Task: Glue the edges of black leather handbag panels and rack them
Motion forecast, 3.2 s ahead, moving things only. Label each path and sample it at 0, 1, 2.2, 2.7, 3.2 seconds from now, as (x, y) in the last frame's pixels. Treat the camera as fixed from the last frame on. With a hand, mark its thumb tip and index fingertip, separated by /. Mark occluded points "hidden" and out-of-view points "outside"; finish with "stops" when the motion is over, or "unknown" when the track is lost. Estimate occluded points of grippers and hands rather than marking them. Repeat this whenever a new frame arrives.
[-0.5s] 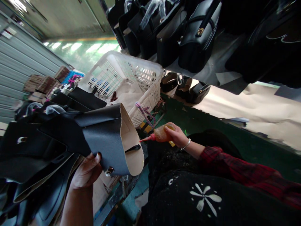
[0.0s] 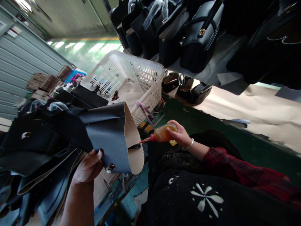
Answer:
glue squeeze bottle with red nozzle: (164, 133) (168, 135) (166, 139) (168, 138) (168, 141)
left hand: (102, 151)/(105, 139) (103, 151)/(105, 139) (104, 152)/(105, 145) (106, 154)/(108, 148) (106, 153)/(109, 146)
right hand: (166, 129)/(168, 126) (169, 130)/(171, 128) (168, 135)/(169, 131) (170, 134)/(171, 130) (170, 138)/(171, 132)

